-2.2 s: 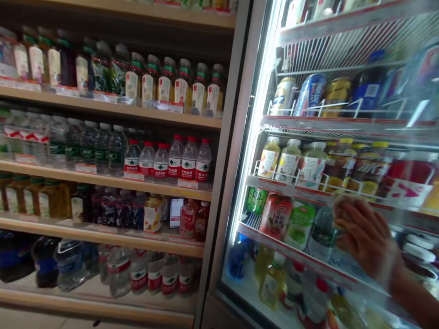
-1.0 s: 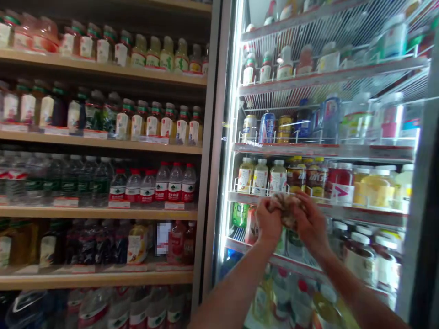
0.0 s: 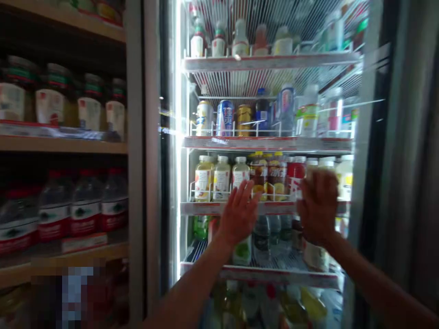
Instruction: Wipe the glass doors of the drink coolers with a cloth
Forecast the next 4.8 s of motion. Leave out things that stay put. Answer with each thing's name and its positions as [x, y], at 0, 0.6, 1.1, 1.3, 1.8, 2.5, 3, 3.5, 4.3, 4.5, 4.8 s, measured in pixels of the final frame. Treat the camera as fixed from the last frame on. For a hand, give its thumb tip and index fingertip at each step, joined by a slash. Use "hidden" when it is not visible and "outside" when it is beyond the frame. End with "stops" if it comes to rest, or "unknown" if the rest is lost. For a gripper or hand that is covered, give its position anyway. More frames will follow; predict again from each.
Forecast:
crumpled beige cloth: [333, 158] [365, 155] [344, 153] [362, 174] [367, 181] [271, 230] [339, 187] [282, 194] [255, 169] [176, 157] [230, 140]
left hand: [254, 209]/[262, 192] [253, 206]/[262, 193] [253, 207]/[262, 195] [252, 211]/[261, 200] [256, 219]/[265, 206] [291, 252]/[288, 247] [242, 216]/[246, 197] [290, 226]/[288, 198] [247, 175]/[249, 158] [203, 163]/[192, 146] [232, 147]/[231, 129]

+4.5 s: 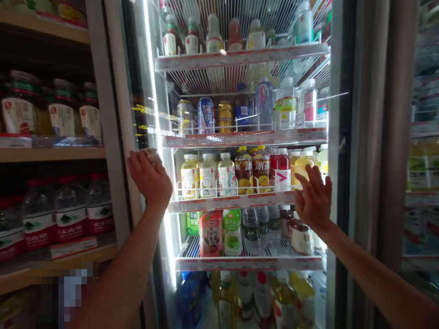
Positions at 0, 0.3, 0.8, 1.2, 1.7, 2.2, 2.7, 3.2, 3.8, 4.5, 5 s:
crumpled beige cloth: [152, 159] [206, 139] [138, 121] [166, 103] [184, 101] [241, 101] [283, 109] [331, 119] [254, 153] [292, 150] [273, 178]
left hand: [180, 163]/[168, 147] [208, 145]/[206, 128] [171, 130]/[162, 113] [191, 113]/[185, 95] [207, 113]/[198, 94] [244, 115]/[241, 95] [269, 131]/[271, 103] unknown
right hand: [296, 190]/[295, 172] [300, 178]/[302, 158] [286, 156]/[295, 133] [289, 156]/[295, 134] [288, 157]/[293, 136] [292, 156]/[300, 134] [274, 134]/[277, 106] [311, 130]/[313, 113] [267, 164]/[260, 152] [289, 167]/[284, 152] [281, 184]/[271, 169]

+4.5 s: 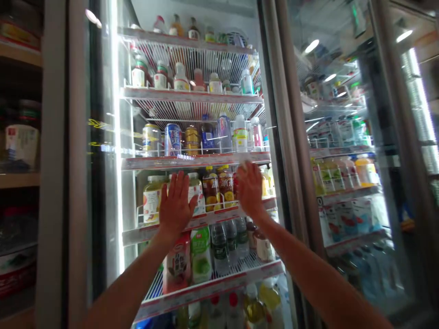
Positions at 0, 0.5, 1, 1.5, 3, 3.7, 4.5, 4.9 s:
crumpled beige cloth: [244, 171] [232, 194] [264, 177] [268, 197] [190, 174] [164, 181] [127, 191] [118, 192]
left hand: [196, 196]/[189, 176] [196, 210]/[187, 192] [195, 211]/[186, 193] [192, 226]/[185, 209] [169, 261]/[161, 242] [190, 216]/[180, 195] [154, 196]/[144, 182] [142, 196]/[131, 181]
right hand: [243, 184]/[238, 172] [240, 199]/[230, 187] [250, 195]/[249, 179] [269, 215]/[267, 200] [192, 198]/[180, 184] [186, 232]/[173, 220] [233, 201]/[231, 185] [233, 202]/[231, 186]

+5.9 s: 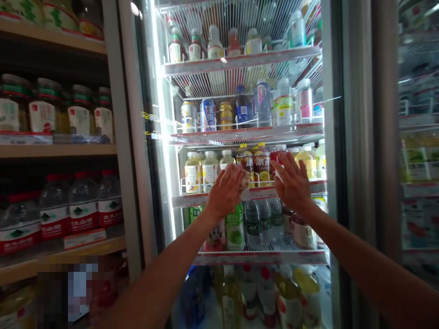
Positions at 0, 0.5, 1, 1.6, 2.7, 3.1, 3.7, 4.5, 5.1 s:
crumpled beige cloth: [240, 178] [198, 185] [176, 193] [217, 213] [312, 193] [336, 230] [276, 201] [216, 213] [202, 246]
left hand: [226, 181]/[228, 164] [203, 189]/[197, 173] [195, 202]/[183, 186] [212, 220]/[212, 205] [302, 183]/[317, 172] [332, 228]/[348, 221] [271, 221]/[284, 208] [214, 233]/[224, 220] [191, 247]/[202, 235]
right hand: [274, 177]/[270, 159] [276, 182]/[273, 163] [278, 188]/[276, 169] [278, 194]/[277, 176] [347, 216]/[352, 195] [384, 230]/[390, 207] [321, 232]/[318, 211] [270, 239]/[261, 221] [252, 237]/[241, 222]

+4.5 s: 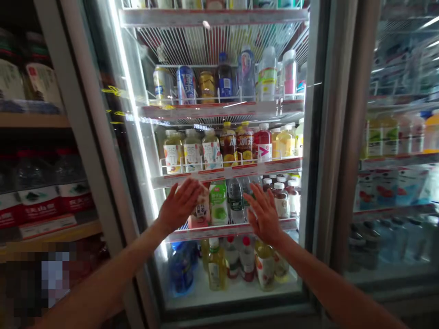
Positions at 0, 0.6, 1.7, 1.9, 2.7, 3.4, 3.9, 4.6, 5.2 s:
crumpled beige cloth: [199, 191] [186, 223] [224, 177] [228, 167] [244, 164] [267, 157] [243, 156] [296, 124] [268, 120]
left hand: [197, 210]/[207, 197] [175, 224]/[185, 212] [214, 181]/[225, 167] [219, 175]/[229, 160] [232, 167]/[242, 150] [219, 182]/[206, 159] [220, 181]/[205, 158] [220, 182]/[206, 158] [215, 144]/[196, 119]
right hand: [250, 211]/[242, 195] [233, 211]/[223, 197] [258, 201]/[250, 185] [265, 198]/[258, 182] [260, 179]/[253, 160] [268, 162]/[271, 143] [257, 168]/[251, 150] [286, 138]/[294, 117] [267, 130]/[262, 112]

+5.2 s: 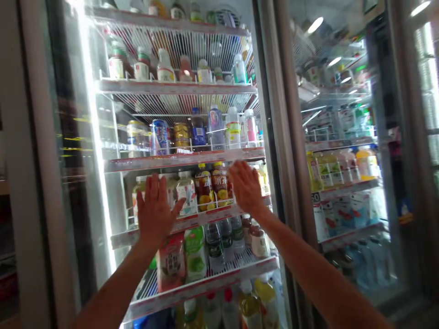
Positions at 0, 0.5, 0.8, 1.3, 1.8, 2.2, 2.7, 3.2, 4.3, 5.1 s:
crumpled beige cloth: [235, 171] [250, 148] [217, 150] [167, 135] [71, 194] [92, 245] [172, 277] [223, 243] [239, 273] [200, 282]
left hand: [185, 198]/[165, 176] [182, 200]/[165, 177] [163, 201]/[138, 178] [126, 220]/[108, 196] [69, 259]/[41, 235] [69, 289]/[46, 266] [143, 291]/[136, 266] [203, 283]/[199, 257] [206, 291]/[202, 266] [184, 291]/[172, 267]
right hand: [235, 179]/[229, 165] [239, 157]/[241, 139] [213, 162]/[207, 145] [160, 157]/[151, 135] [83, 208]/[56, 199] [102, 264]/[78, 257] [174, 281]/[157, 274] [231, 253]/[217, 244] [245, 272]/[231, 261] [205, 282]/[191, 274]

